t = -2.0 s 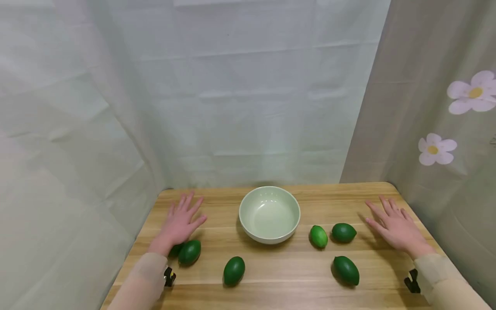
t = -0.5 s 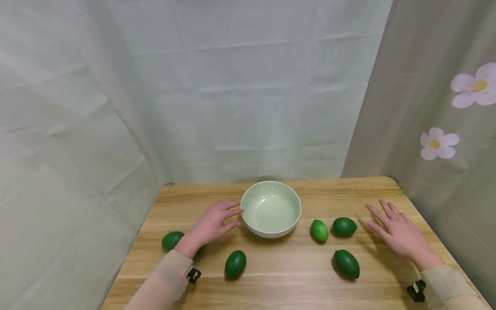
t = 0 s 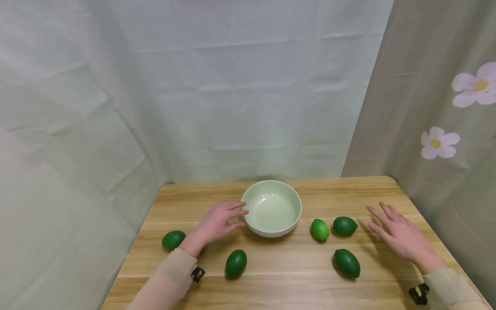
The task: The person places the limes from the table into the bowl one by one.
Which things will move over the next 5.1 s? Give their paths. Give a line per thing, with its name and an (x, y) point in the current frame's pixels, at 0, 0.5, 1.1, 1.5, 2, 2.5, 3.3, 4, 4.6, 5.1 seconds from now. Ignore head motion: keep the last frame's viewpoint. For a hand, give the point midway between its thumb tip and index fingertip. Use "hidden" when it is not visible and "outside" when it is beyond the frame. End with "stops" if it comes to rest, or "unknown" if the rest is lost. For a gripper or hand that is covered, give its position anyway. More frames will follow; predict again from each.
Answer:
right hand: (362, 216) (362, 218) (361, 221) (361, 222) (362, 223) (363, 225) (360, 228) (358, 237) (354, 241) (350, 246)

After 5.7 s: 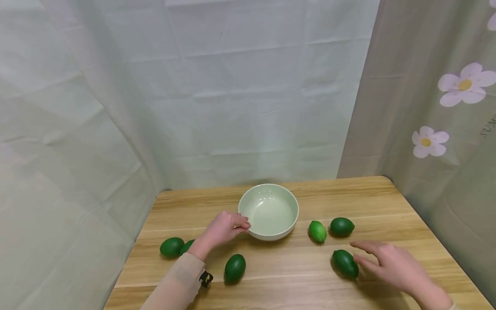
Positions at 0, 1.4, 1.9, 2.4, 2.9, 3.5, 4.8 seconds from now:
dark green lime: (346, 263) (346, 263) (345, 263) (345, 263) (345, 263) (345, 264) (337, 253)
right hand: (344, 253) (332, 263) (333, 265) (333, 265) (331, 265) (332, 266) (324, 254)

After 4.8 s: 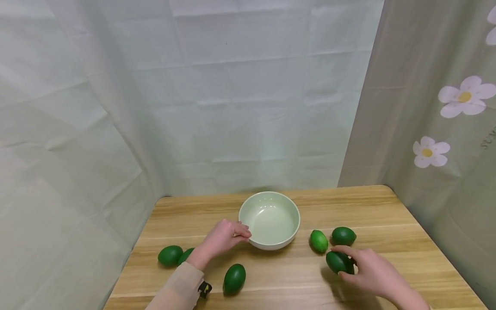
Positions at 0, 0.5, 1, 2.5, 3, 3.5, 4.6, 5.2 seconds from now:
dark green lime: (339, 263) (324, 242) (313, 230) (286, 219) (285, 220) (282, 221) (277, 222) (272, 221)
right hand: (327, 264) (313, 243) (302, 232) (274, 218) (272, 218) (270, 220) (264, 222) (259, 221)

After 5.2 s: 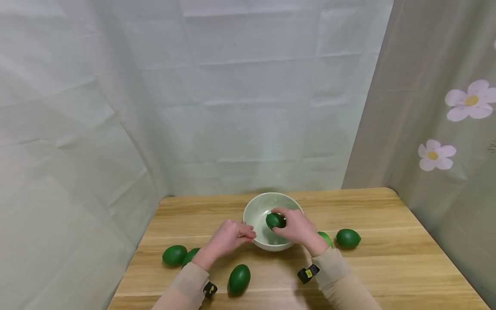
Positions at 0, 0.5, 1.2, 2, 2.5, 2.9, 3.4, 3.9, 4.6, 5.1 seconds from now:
dark green lime: (277, 222) (274, 222) (267, 223) (259, 223) (257, 223) stops
right hand: (264, 222) (261, 222) (254, 223) (247, 221) (246, 221) (246, 221) (247, 221) (257, 217) (279, 215) (287, 219)

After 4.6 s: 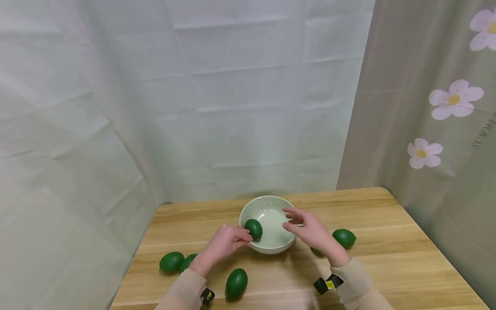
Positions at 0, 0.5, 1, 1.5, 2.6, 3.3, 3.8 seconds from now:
right hand: (274, 217) (282, 221) (290, 222) (299, 222) (318, 226) (329, 227) (338, 228)

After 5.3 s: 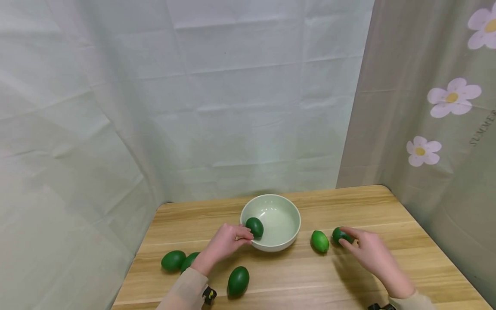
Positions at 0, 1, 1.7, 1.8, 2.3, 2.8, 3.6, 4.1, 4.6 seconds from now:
right hand: (331, 236) (314, 236) (312, 235) (311, 235) (310, 235) (311, 234) (308, 236) stops

